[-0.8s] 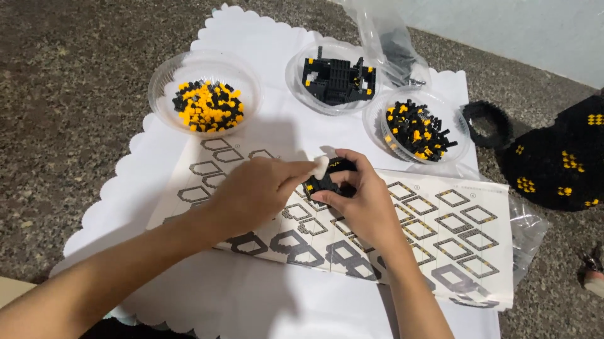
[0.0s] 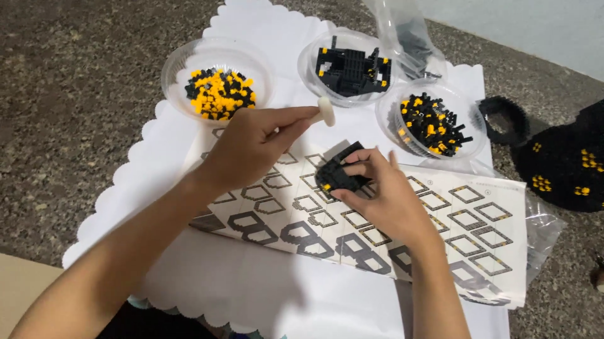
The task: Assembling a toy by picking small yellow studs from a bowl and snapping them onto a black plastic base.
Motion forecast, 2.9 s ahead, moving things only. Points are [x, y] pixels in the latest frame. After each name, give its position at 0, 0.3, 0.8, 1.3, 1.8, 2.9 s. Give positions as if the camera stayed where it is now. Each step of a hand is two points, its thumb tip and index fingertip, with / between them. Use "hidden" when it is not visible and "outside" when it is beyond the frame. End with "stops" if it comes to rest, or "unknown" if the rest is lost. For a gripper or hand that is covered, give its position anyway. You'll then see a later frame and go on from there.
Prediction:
small white plastic hammer tool: [326, 111] [316, 115] [333, 156] [332, 161] [336, 161] [327, 173]
small black brick assembly with yellow studs: [341, 170] [347, 167] [330, 169] stops
left hand: [303, 122]/[318, 110] [294, 126]/[311, 116] [310, 160]/[326, 150] [313, 161]/[323, 161] [314, 162]/[325, 162] [304, 170]/[316, 172]
right hand: [332, 197]/[344, 164] [331, 187]/[344, 168] [327, 196]/[333, 159] [325, 195]/[339, 140] [329, 194]/[343, 140] [329, 195]/[340, 145]

